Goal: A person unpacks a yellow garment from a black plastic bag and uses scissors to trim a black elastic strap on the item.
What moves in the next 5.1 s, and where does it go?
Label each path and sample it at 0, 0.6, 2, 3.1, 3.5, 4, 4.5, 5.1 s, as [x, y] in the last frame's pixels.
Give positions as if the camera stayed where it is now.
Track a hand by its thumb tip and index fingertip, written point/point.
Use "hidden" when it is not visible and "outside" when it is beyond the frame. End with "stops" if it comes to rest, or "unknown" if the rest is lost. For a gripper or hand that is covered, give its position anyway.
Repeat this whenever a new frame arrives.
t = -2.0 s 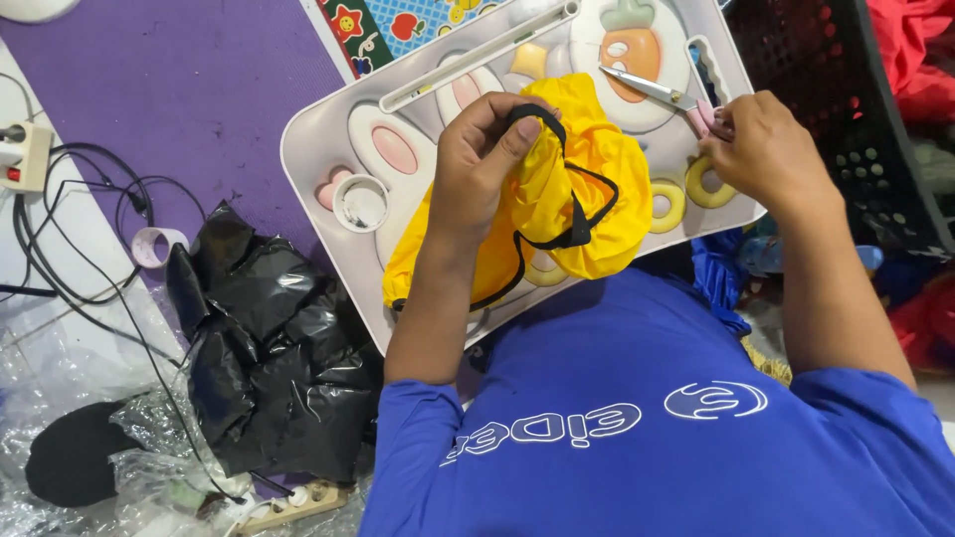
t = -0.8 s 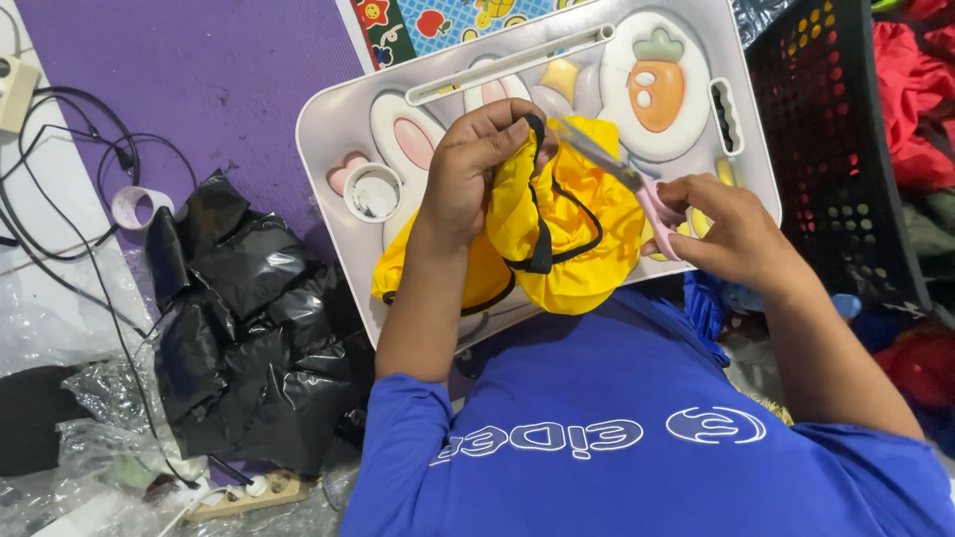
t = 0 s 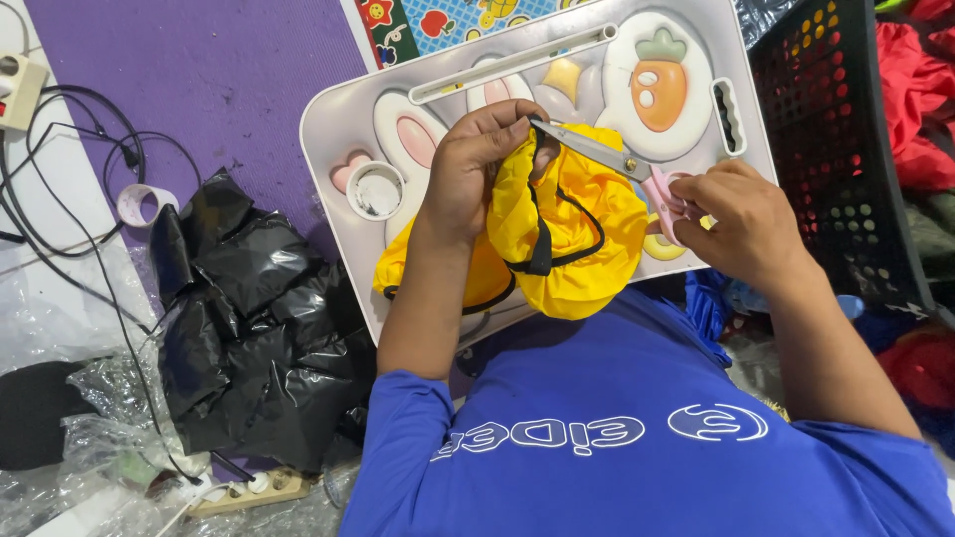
yellow garment with black elastic strap: [537, 227] [557, 203] [541, 178] [540, 175] [572, 179] [572, 188] [572, 187] [579, 180]
pink-handled scissors: [631, 166] [634, 146] [663, 160] [664, 154] [714, 116] [700, 65] [719, 84] [709, 80]
left hand: [522, 125]/[545, 116] [539, 118]/[544, 116] [536, 122]/[536, 104] [543, 122]/[532, 102] [580, 142]/[572, 137] [594, 168]/[588, 143] [583, 158]/[580, 139] [592, 183]/[593, 174]
right hand: [682, 218]/[673, 190] [644, 222]/[654, 181] [717, 226]/[712, 181] [712, 217]/[711, 175] [642, 193]/[674, 162] [611, 169]/[662, 127] [633, 176]/[684, 131] [626, 167]/[675, 118]

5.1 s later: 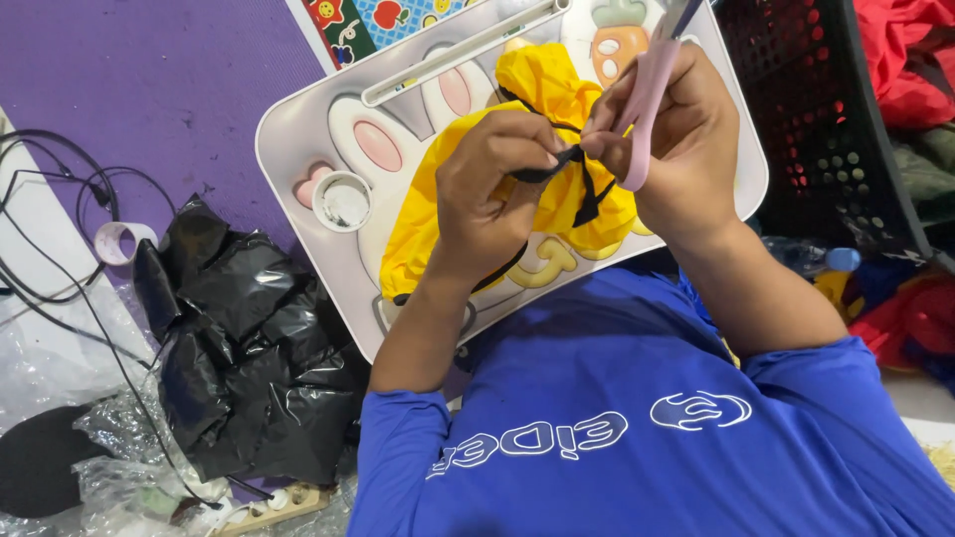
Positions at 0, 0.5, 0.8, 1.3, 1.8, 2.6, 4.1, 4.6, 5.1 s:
yellow garment with black elastic strap: [537, 172] [514, 175] [496, 184] [497, 203] [502, 212] [502, 208] [506, 251] stops
pink-handled scissors: [664, 42] [674, 96] [637, 145] [612, 165] [597, 165] [626, 151] [606, 164] [591, 175] [623, 146]
left hand: [552, 173]/[547, 167] [509, 147]/[521, 170] [489, 145]/[465, 143] [494, 148]/[463, 133] [503, 150]/[480, 133] [502, 151]/[468, 134] [493, 151]/[465, 125] [503, 160]/[477, 126] [499, 161]/[477, 129]
right hand: [587, 150]/[633, 89] [619, 209]/[656, 152] [635, 248]/[661, 174] [637, 246]/[649, 182] [625, 247]/[636, 190] [626, 238]/[640, 192] [617, 255]/[638, 191] [613, 251]/[628, 201] [625, 249]/[638, 193]

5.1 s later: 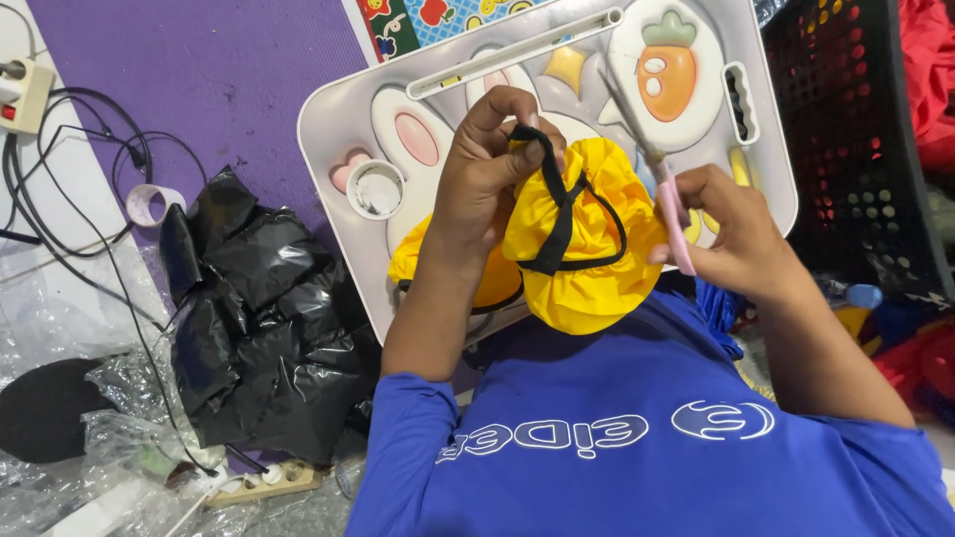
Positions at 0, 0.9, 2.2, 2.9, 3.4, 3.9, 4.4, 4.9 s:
yellow garment with black elastic strap: [545, 242] [526, 228] [534, 193] stops
pink-handled scissors: [657, 161] [633, 188] [659, 183] [661, 181] [703, 154] [651, 186] [659, 176] [690, 150]
left hand: [545, 154]/[528, 122] [548, 160]/[539, 136] [543, 158]/[534, 159] [539, 153]/[531, 165] [545, 146]/[522, 137] [544, 160]/[535, 155] [544, 162]/[532, 155] [550, 142]/[533, 122]
right hand: [648, 260]/[666, 208] [652, 259]/[669, 216] [697, 256]/[703, 210] [713, 237]/[714, 205] [686, 241]/[732, 190] [687, 262]/[690, 215] [698, 244]/[708, 204] [679, 238]/[723, 183]

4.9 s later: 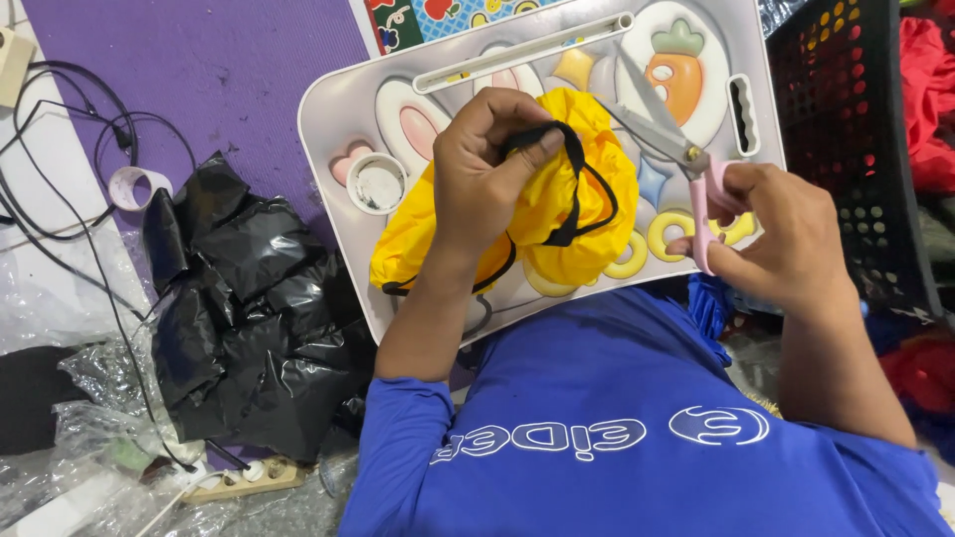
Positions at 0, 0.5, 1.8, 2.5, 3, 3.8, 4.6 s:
pink-handled scissors: [692, 155] [676, 154] [643, 166] [628, 175] [619, 175] [636, 173] [645, 166]
left hand: [558, 143]/[543, 121] [536, 134]/[538, 104] [518, 117]/[509, 112] [524, 119]/[512, 111] [517, 114]/[510, 100] [515, 113]/[508, 94] [534, 125]/[538, 99]
right hand: [677, 243]/[724, 190] [701, 206]/[727, 182] [665, 226]/[686, 208] [634, 235]/[659, 220] [629, 239]/[645, 224] [636, 236]/[668, 216] [674, 219]/[689, 216]

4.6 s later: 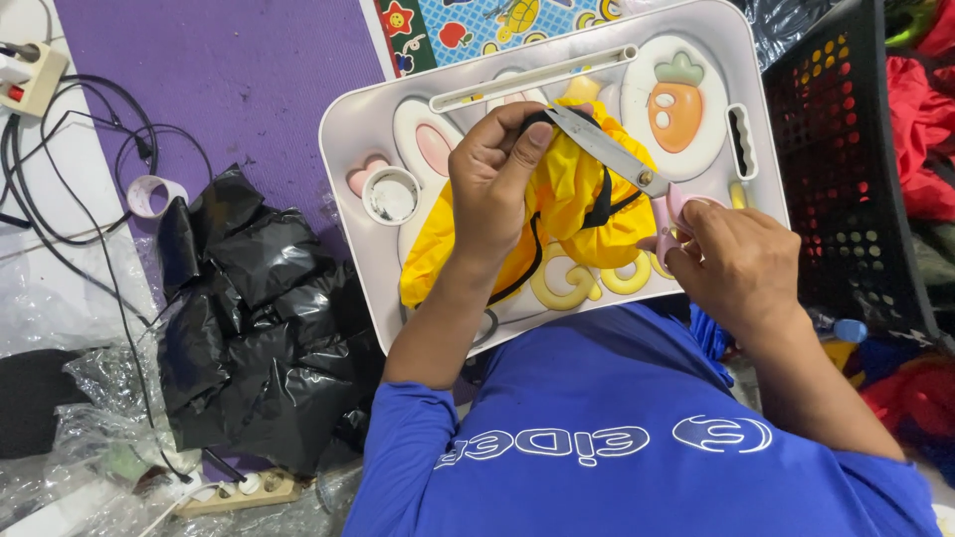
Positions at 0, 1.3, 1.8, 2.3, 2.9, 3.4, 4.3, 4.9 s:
yellow garment with black elastic strap: [545, 201] [542, 204] [536, 204] [544, 222] [541, 224] stops
pink-handled scissors: [646, 179] [654, 184] [655, 211] [640, 223] [637, 220] [637, 215] [625, 215] [644, 203]
left hand: [543, 134]/[548, 111] [559, 138]/[543, 114] [545, 149]/[526, 140] [545, 158]/[523, 149] stops
right hand: [673, 230]/[688, 226] [669, 265]/[696, 231] [693, 289]/[689, 256] [677, 305]/[668, 272] [674, 299]/[664, 261] [671, 290]/[666, 256] [646, 304]/[654, 260] [654, 310]/[657, 261]

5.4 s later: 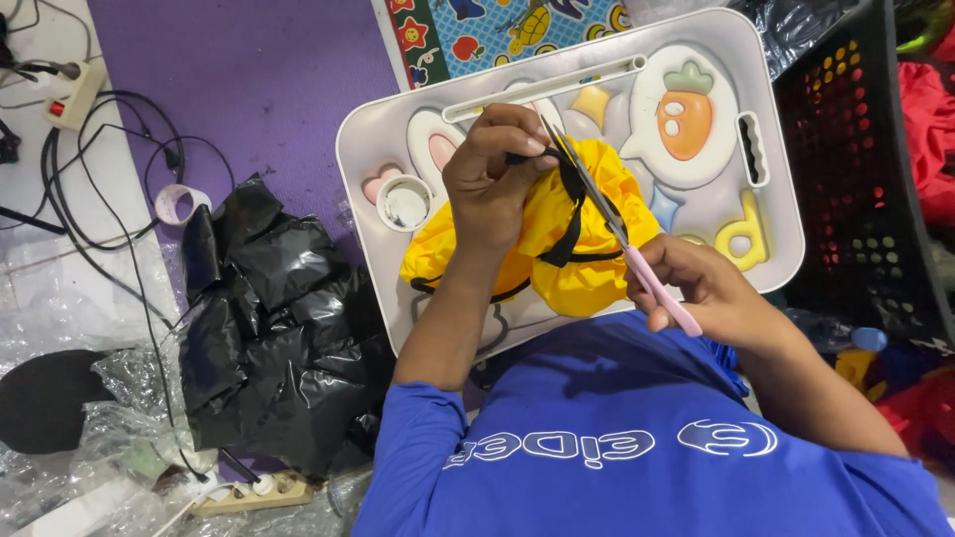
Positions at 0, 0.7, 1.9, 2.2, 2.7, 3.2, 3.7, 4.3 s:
yellow garment with black elastic strap: [546, 231] [547, 228] [544, 233] [543, 233] [557, 213] [562, 172] [578, 185] [556, 206]
pink-handled scissors: [616, 227] [633, 212] [625, 232] [622, 224] [704, 175] [724, 125] [732, 105] [675, 130]
left hand: [550, 147]/[536, 154] [549, 141]/[534, 149] [550, 151]/[536, 157] [552, 150]/[537, 157] [559, 137]/[544, 124] [649, 206]/[657, 203] [662, 240]/[649, 236] [650, 235]/[633, 187]
right hand: [646, 326]/[630, 281] [662, 305]/[643, 266] [664, 323]/[644, 276] [647, 314]/[643, 274] [696, 262]/[698, 232] [700, 217]/[699, 187] [700, 175]/[696, 159] [662, 172]/[653, 164]

